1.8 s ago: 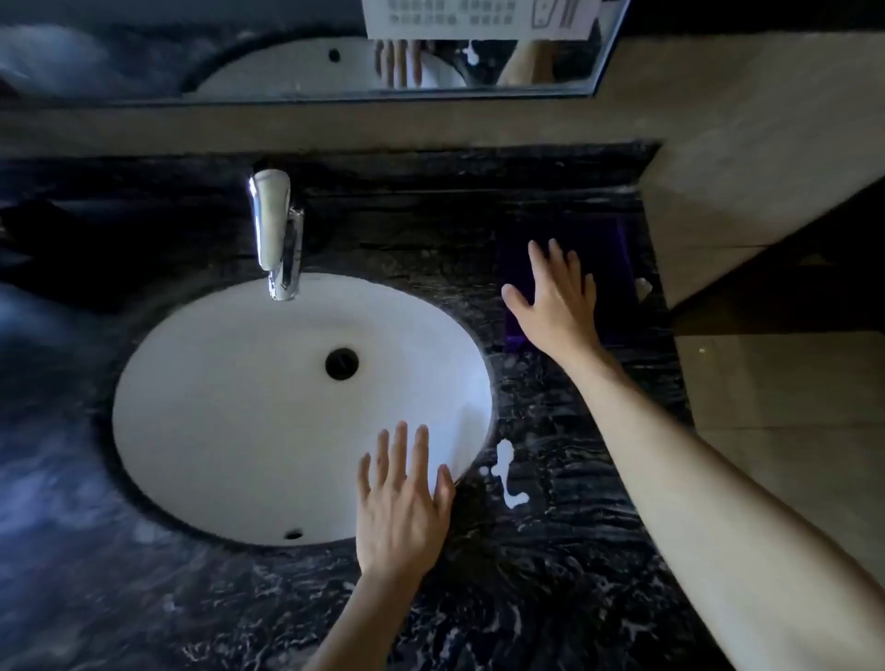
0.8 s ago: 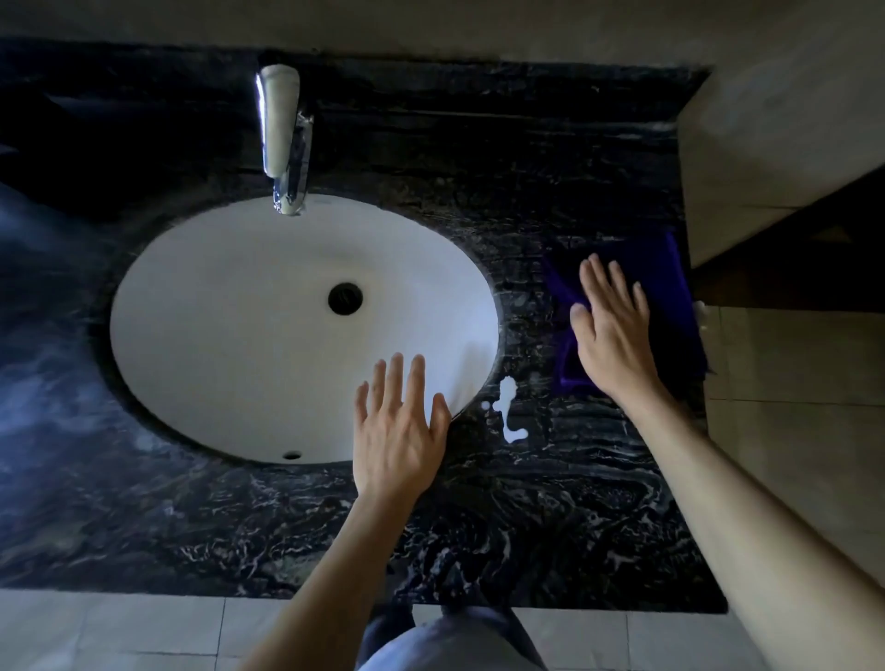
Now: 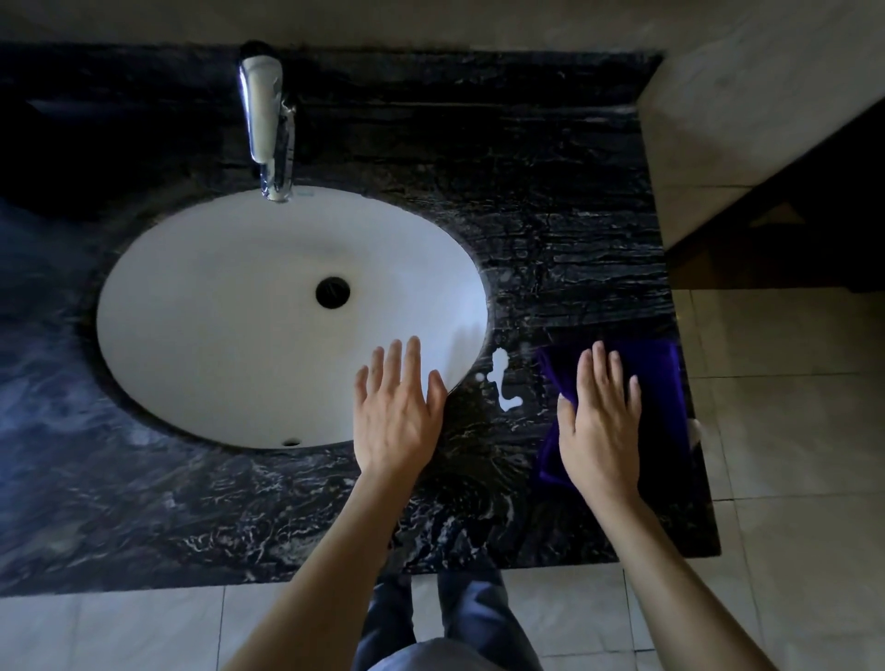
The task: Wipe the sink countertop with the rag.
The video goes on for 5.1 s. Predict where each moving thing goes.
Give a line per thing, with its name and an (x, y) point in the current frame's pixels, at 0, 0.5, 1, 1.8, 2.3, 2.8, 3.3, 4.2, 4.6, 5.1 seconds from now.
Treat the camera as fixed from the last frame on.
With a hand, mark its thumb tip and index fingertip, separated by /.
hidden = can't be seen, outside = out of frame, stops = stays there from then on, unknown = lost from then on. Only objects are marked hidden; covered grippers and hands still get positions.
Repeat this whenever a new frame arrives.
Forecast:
purple rag: (615, 414) (556, 385) (545, 401) (549, 403) (529, 430) (474, 483) (280, 497) (49, 408) (32, 403) (296, 507)
left hand: (434, 372)/(407, 342) (423, 372)/(401, 344) (421, 378)/(400, 349) (394, 387)/(376, 361) (379, 404)/(353, 377) (283, 438)/(267, 397) (89, 462)/(78, 411) outside outside outside
right hand: (565, 399)/(592, 354) (497, 367)/(505, 326) (475, 401)/(480, 353) (484, 397)/(488, 350) (481, 428)/(468, 383) (421, 466)/(431, 411) (214, 473)/(239, 415) outside outside (225, 534)/(241, 482)

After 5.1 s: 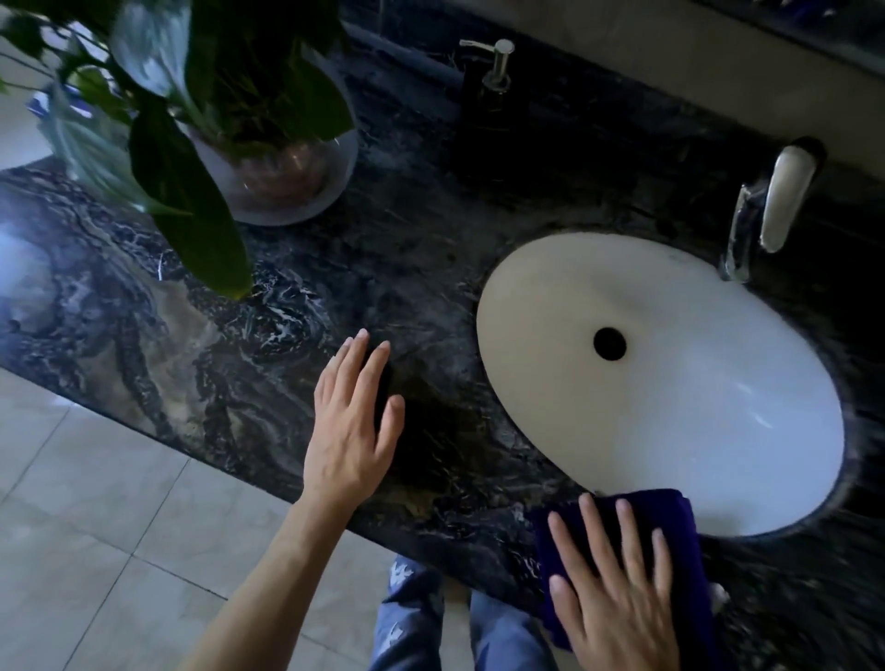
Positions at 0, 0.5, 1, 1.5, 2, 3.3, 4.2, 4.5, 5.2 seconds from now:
purple rag: (625, 574) (435, 372) (439, 275) (567, 227) (583, 209) (753, 283) (758, 277) outside (869, 323)
left hand: (395, 390)/(381, 344) (404, 387)/(389, 341) (424, 378)/(412, 327) (463, 322)/(440, 291) (504, 298)/(485, 259) (510, 298)/(487, 256) (783, 563)/(773, 501) (777, 559)/(764, 495) (779, 525)/(754, 478)
right hand: (561, 571)/(561, 516) (368, 378)/(353, 325) (390, 275)/(377, 238) (536, 212)/(545, 180) (539, 181)/(559, 155) (754, 246)/(746, 237) (752, 234)/(753, 209) outside (846, 283)/(842, 248)

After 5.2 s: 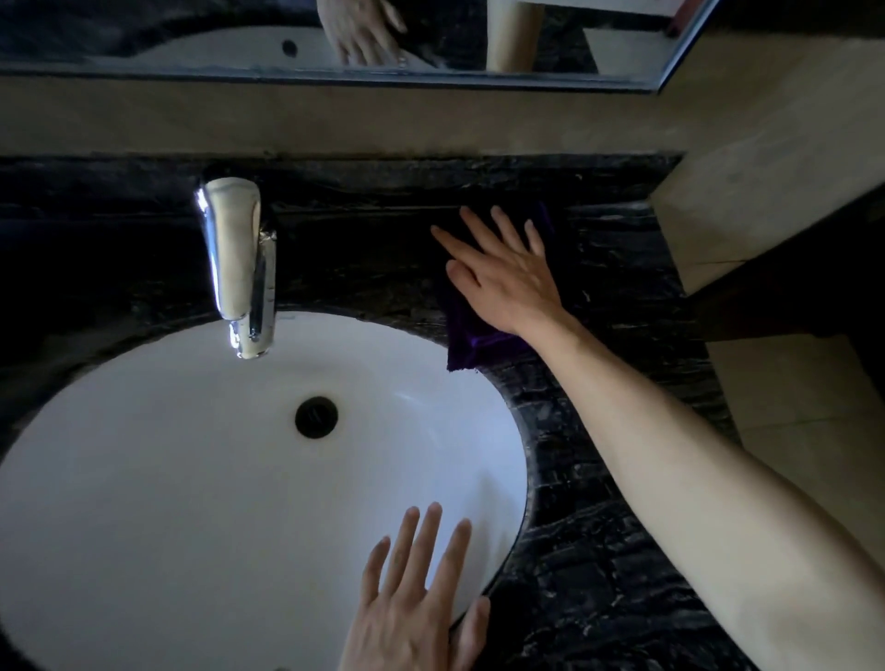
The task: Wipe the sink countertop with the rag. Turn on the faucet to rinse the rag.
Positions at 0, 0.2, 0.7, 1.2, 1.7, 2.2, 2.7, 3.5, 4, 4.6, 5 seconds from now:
purple rag: (501, 291) (557, 279) (640, 319) (528, 386) (655, 386) outside (638, 464) (600, 431) (610, 429) stops
left hand: (477, 593)/(460, 529) (487, 597)/(469, 520) (485, 587)/(466, 521) (487, 579)/(458, 515) (486, 586)/(453, 512) (483, 594)/(466, 520) (486, 586)/(464, 523) (483, 582)/(453, 519) (428, 545)/(420, 502) (229, 293)/(267, 303) (235, 281)/(267, 301)
right hand: (454, 264)/(439, 228) (510, 253)/(503, 218) (601, 290)/(608, 254) (459, 406)/(444, 357) (622, 358)/(624, 318) outside/(474, 625) (587, 452)/(595, 398) (558, 409)/(563, 354) (549, 402)/(559, 353) stops

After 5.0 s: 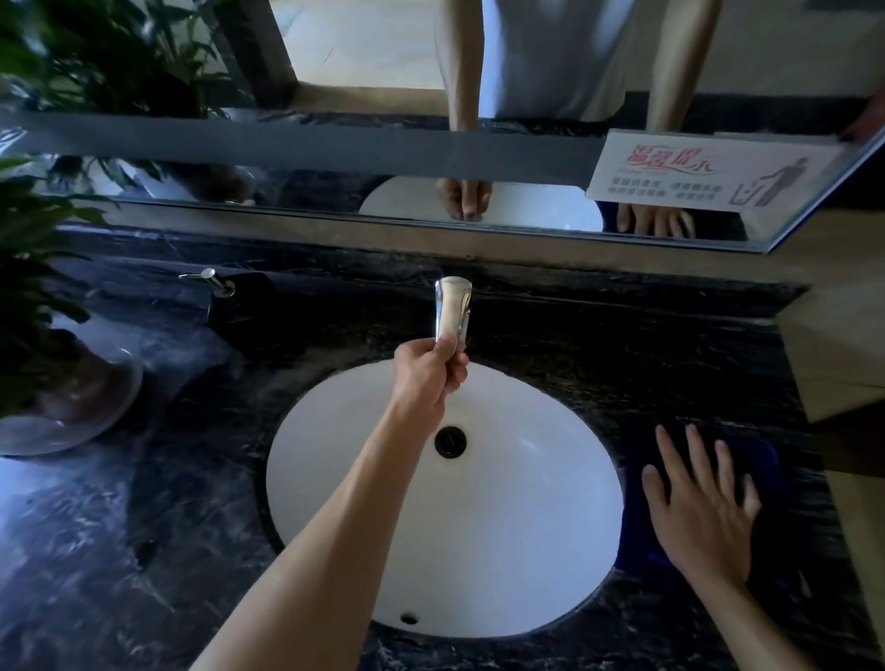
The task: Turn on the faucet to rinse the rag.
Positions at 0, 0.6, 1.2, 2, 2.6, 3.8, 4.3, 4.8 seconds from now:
purple rag: (702, 504) (702, 504) (702, 504) (669, 499) (438, 472) (477, 424) (450, 421) (448, 418)
left hand: (449, 338)/(465, 352) (447, 326)/(460, 339) (444, 329)/(458, 338) (473, 504)/(495, 511) (380, 450)/(432, 464) (439, 423)/(450, 397) (415, 421)/(419, 401) (414, 413)/(409, 407)
right hand: (657, 468)/(670, 431) (655, 469)/(670, 429) (650, 467)/(665, 430) (627, 488)/(628, 467) (489, 448)/(452, 437) (513, 411)/(507, 398) (491, 433)/(480, 404) (489, 429)/(484, 414)

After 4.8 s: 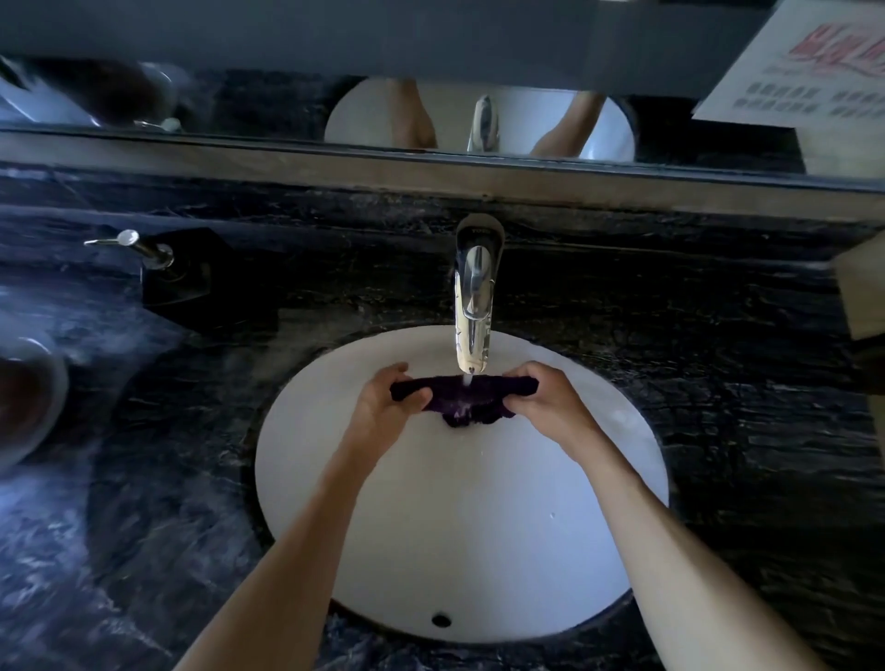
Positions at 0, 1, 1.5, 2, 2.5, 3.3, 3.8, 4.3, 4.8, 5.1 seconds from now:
purple rag: (465, 397) (502, 401) (476, 405) (467, 416) (438, 397) (481, 404) (523, 407) (466, 392) (411, 391) (427, 385)
left hand: (424, 393)/(416, 385) (464, 386)/(468, 380) (454, 365)/(460, 368) (450, 385)/(470, 387) (407, 354)/(432, 376) (432, 379)/(445, 381) (483, 366)/(486, 367) (429, 359)/(428, 366) (366, 369)/(373, 374) (382, 366)/(387, 364)
right hand: (511, 405)/(504, 387) (534, 373)/(521, 372) (482, 375)/(480, 354) (456, 368)/(458, 377) (470, 371)/(459, 378) (518, 375)/(510, 374) (562, 386)/(546, 382) (502, 380)/(492, 374) (459, 383)/(449, 366) (471, 373)/(463, 356)

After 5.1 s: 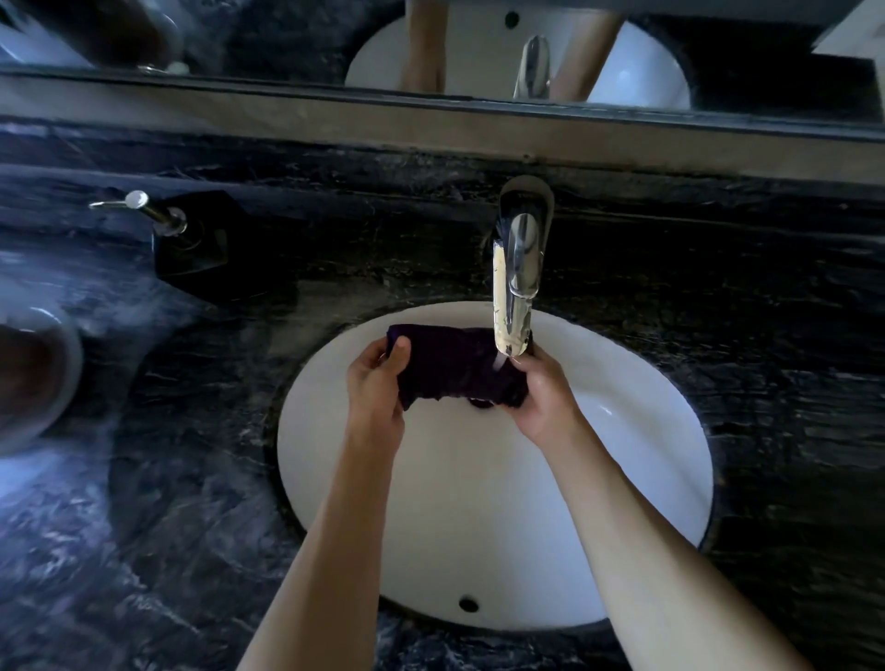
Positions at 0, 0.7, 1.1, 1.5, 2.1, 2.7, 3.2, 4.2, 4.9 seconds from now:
purple rag: (456, 365) (512, 383) (543, 392) (507, 380) (487, 392) (490, 380) (494, 400) (495, 402) (489, 414)
left hand: (408, 344)/(413, 342) (458, 355)/(466, 360) (484, 365)/(498, 371) (480, 338)/(480, 346) (476, 365)/(491, 370) (464, 341)/(488, 361) (490, 358)/(497, 370) (484, 372)/(496, 380) (453, 395)/(430, 377)
right hand: (502, 353)/(493, 335) (566, 352)/(543, 355) (600, 357)/(578, 361) (519, 361)/(522, 338) (479, 348)/(485, 355) (473, 370)/(472, 354) (490, 336)/(489, 352) (490, 353)/(486, 367) (542, 363)/(530, 390)

